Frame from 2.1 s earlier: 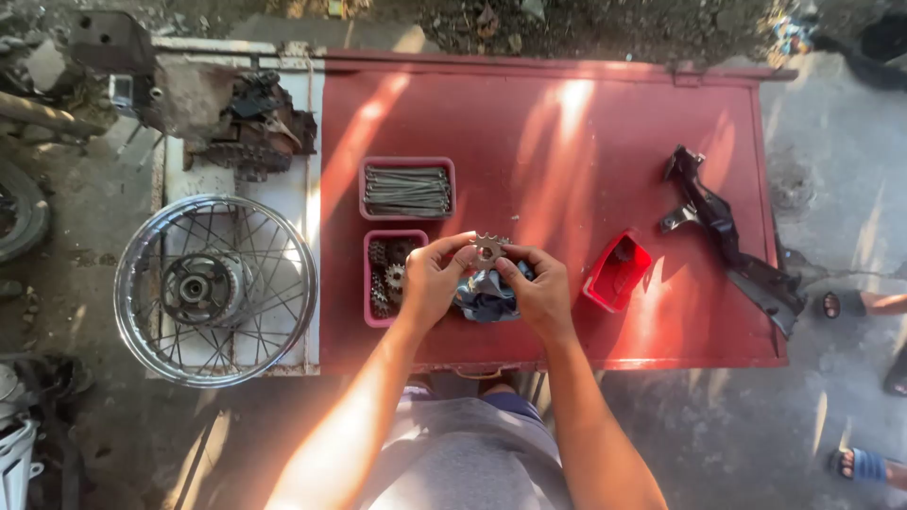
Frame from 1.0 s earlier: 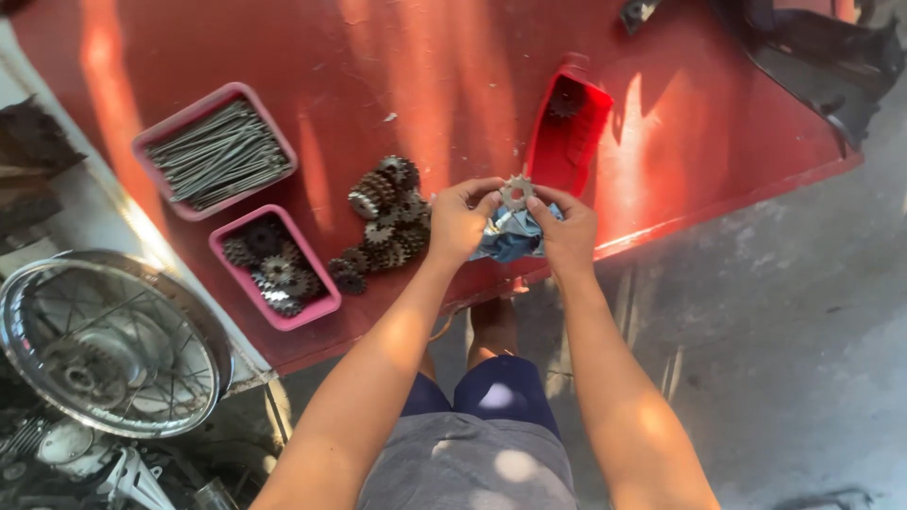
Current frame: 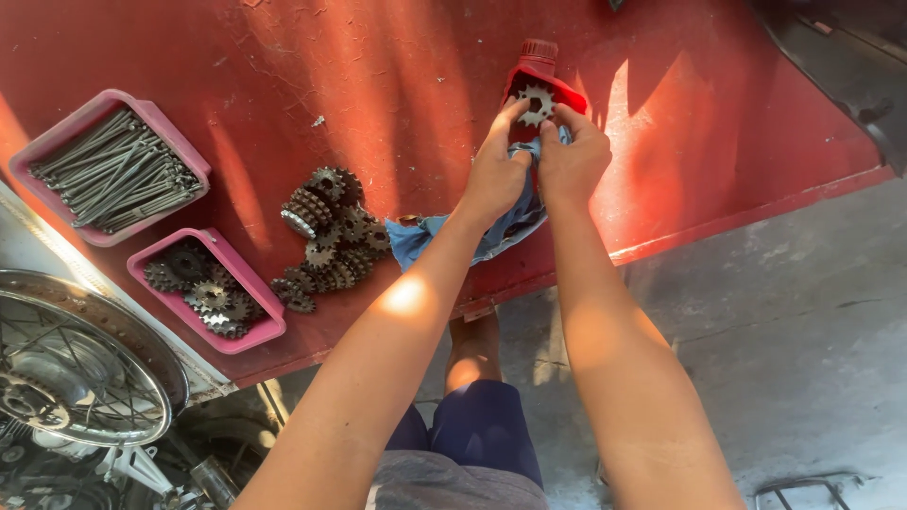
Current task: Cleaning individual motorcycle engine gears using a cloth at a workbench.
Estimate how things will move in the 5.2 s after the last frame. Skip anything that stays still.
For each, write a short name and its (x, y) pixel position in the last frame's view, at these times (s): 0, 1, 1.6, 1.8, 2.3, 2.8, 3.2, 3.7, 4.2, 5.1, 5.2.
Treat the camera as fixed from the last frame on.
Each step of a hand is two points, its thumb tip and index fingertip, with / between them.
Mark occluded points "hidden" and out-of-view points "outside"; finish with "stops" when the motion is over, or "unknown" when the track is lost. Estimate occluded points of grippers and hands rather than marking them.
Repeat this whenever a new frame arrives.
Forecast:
small silver sprocket: (534, 103) (585, 66) stops
blue cloth: (475, 227) (435, 252) (428, 231) (436, 221) (435, 223) (356, 266) (226, 336) outside outside outside outside
steel sprocket: (298, 221) (298, 221) (298, 221) (298, 221) (190, 216) (34, 280) outside hidden hidden hidden hidden
left hand: (523, 159)/(527, 98) (399, 202)/(409, 189) (325, 230)/(316, 208) (330, 213)/(325, 193) (348, 198)/(343, 172) (286, 205)/(292, 180) (145, 245)/(158, 223) outside outside outside outside
right hand: (547, 123)/(558, 104) (431, 187)/(432, 181) (360, 225)/(358, 190) (376, 209)/(376, 175) (365, 197)/(376, 176) (328, 214)/(315, 208) (185, 267)/(176, 251) outside outside outside outside

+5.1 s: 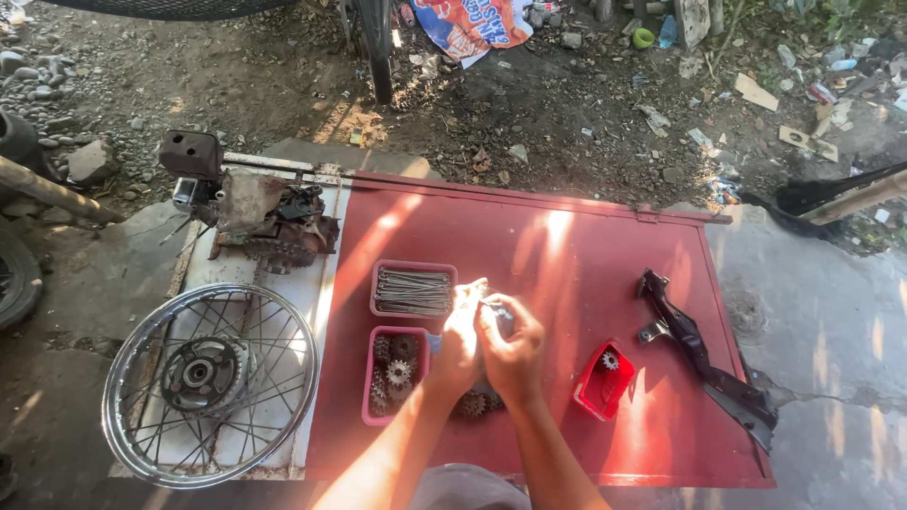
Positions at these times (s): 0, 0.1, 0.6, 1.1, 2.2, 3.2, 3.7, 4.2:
blue cloth: (496, 323) (499, 329) (505, 333) (507, 333) (501, 356) (496, 350) (483, 371) (487, 362)
steel sprocket: (480, 299) (484, 304) (496, 298) (497, 298) (502, 300) (491, 299) (490, 301) (486, 304)
left hand: (480, 319)/(475, 292) (480, 317)/(478, 297) (484, 318)/(488, 297) (476, 339)/(478, 322) (516, 307)/(509, 275) (499, 296)/(500, 295) (501, 295)/(494, 281) (490, 297)/(487, 279)
right hand: (487, 309)/(483, 300) (490, 308)/(488, 299) (504, 303)/(504, 292) (501, 298)/(505, 290) (519, 292)/(515, 286) (499, 300)/(495, 297) (497, 305)/(495, 296) (493, 305)/(492, 299)

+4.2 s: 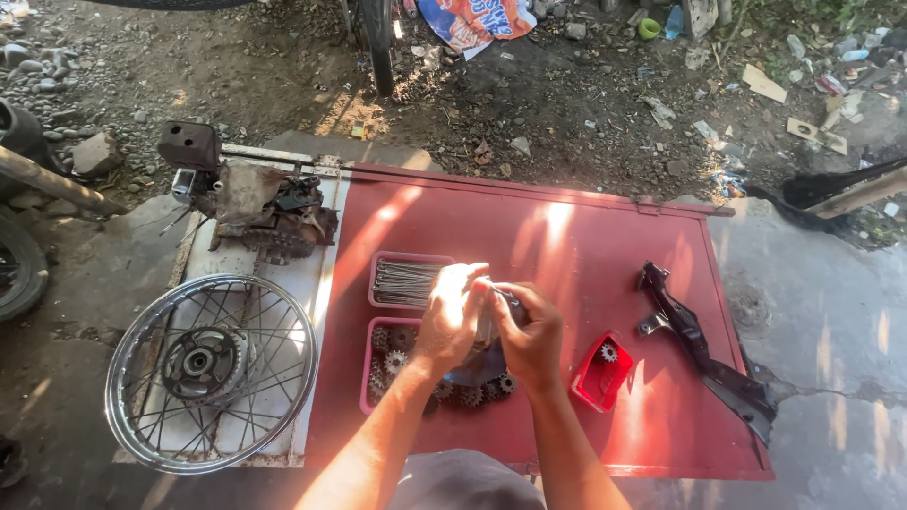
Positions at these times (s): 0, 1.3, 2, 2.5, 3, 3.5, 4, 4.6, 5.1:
left hand: (487, 286)/(485, 270) (499, 297)/(491, 263) (496, 302)/(486, 275) (502, 305)/(480, 314) (504, 295)/(492, 291) (493, 280)/(487, 285) (493, 310)/(494, 286) (470, 290)/(485, 288) (475, 277)/(487, 278)
right hand: (490, 295)/(490, 289) (507, 292)/(501, 289) (494, 300)/(494, 296) (494, 304)/(488, 297) (507, 299)/(500, 293) (499, 299)/(504, 298) (505, 298)/(506, 293) (493, 302)/(488, 302) (513, 291)/(505, 290)

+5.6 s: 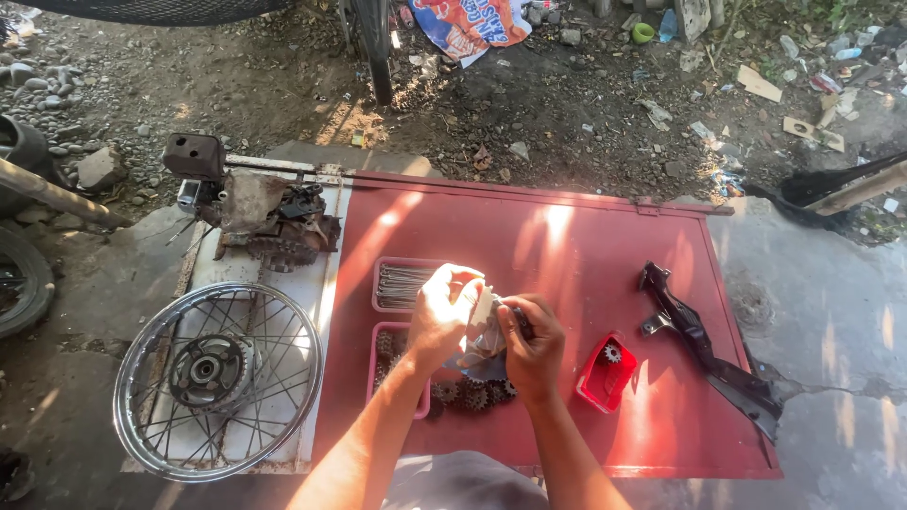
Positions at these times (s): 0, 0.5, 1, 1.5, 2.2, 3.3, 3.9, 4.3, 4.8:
blue cloth: (485, 351) (487, 355) (482, 361) (481, 372) (473, 360) (481, 352) (480, 355) (486, 333) (474, 341)
left hand: (480, 286)/(480, 282) (472, 292)/(473, 289) (475, 298)/(470, 292) (477, 304)/(480, 293) (471, 292)/(470, 283) (486, 316)/(491, 303) (480, 310)/(484, 296) (473, 306)/(471, 295) (474, 306)/(476, 297)
right hand: (500, 307)/(500, 307) (496, 311)/(493, 314) (491, 317)/(492, 314) (493, 321)/(494, 319) (489, 305)/(483, 307) (507, 292)/(505, 310) (492, 297)/(488, 322) (475, 304)/(482, 303) (497, 294)/(502, 279)

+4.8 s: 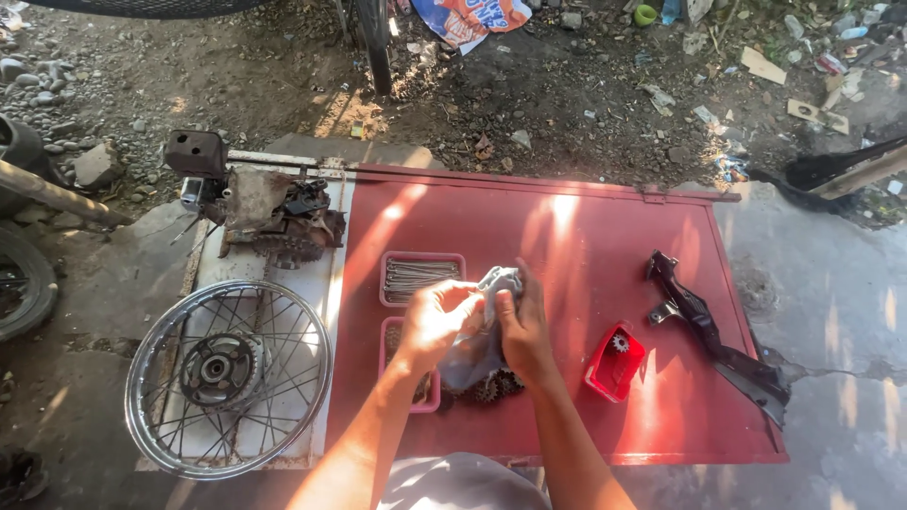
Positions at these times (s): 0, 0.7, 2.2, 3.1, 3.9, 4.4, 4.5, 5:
blue cloth: (480, 337) (524, 319) (491, 352) (470, 363) (476, 355) stops
left hand: (480, 301)/(482, 292) (484, 292)/(481, 286) (485, 300)/(469, 286) (456, 298)/(481, 295) (453, 298)/(487, 295) (468, 307)/(491, 292) (475, 316)/(492, 293) (454, 296)/(490, 287)
right hand: (504, 290)/(507, 273) (567, 279)/(550, 287) (482, 302)/(478, 292) (465, 336)/(468, 320) (464, 338)/(468, 321) (473, 334)/(478, 314) (481, 329)/(485, 308) (473, 335)/(472, 319)

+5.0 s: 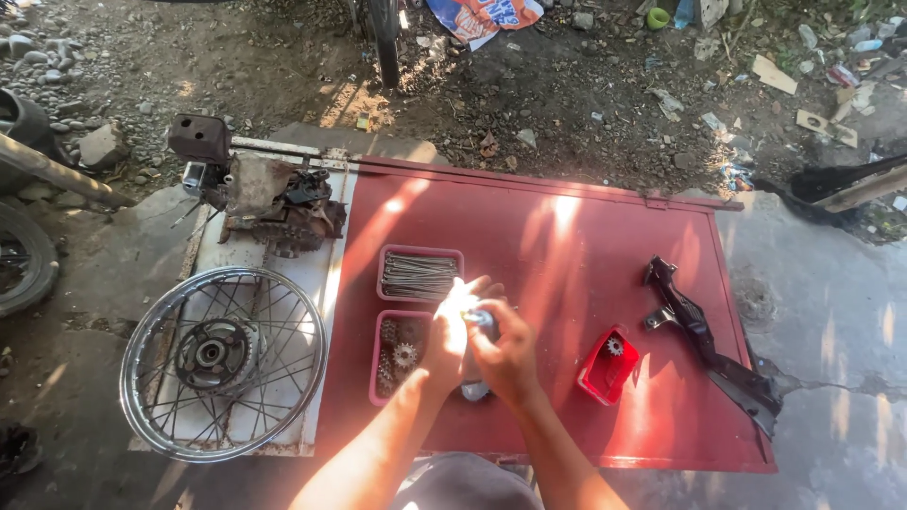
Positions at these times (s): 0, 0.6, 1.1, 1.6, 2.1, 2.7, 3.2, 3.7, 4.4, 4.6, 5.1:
blue cloth: (478, 344) (479, 357) (479, 350) (482, 345) (485, 332) (488, 331) (486, 330) (492, 331) (487, 348) (488, 353) (507, 329)
steel sprocket: (472, 306) (475, 302) (472, 301) (479, 300) (479, 299) (478, 298) (482, 291) (482, 297) (483, 295) (483, 299) hidden
left hand: (457, 288)/(493, 282) (453, 281)/(482, 283) (462, 290)/(477, 286) (475, 303)/(491, 300) (472, 291)/(490, 281) (456, 282)/(482, 277) (467, 275)/(487, 269) (474, 286)/(481, 274) (465, 285)/(481, 272) (466, 291)/(481, 279) (489, 289)/(511, 282)
right hand: (474, 328)/(474, 312) (481, 321)/(480, 303) (477, 312)/(483, 301) (481, 311)/(485, 303) (483, 311)/(489, 302) (484, 304)/(489, 297) (481, 312)/(484, 305) (495, 302)/(496, 296) (478, 314)/(483, 304) (480, 315)/(484, 308) (501, 300)/(504, 296)

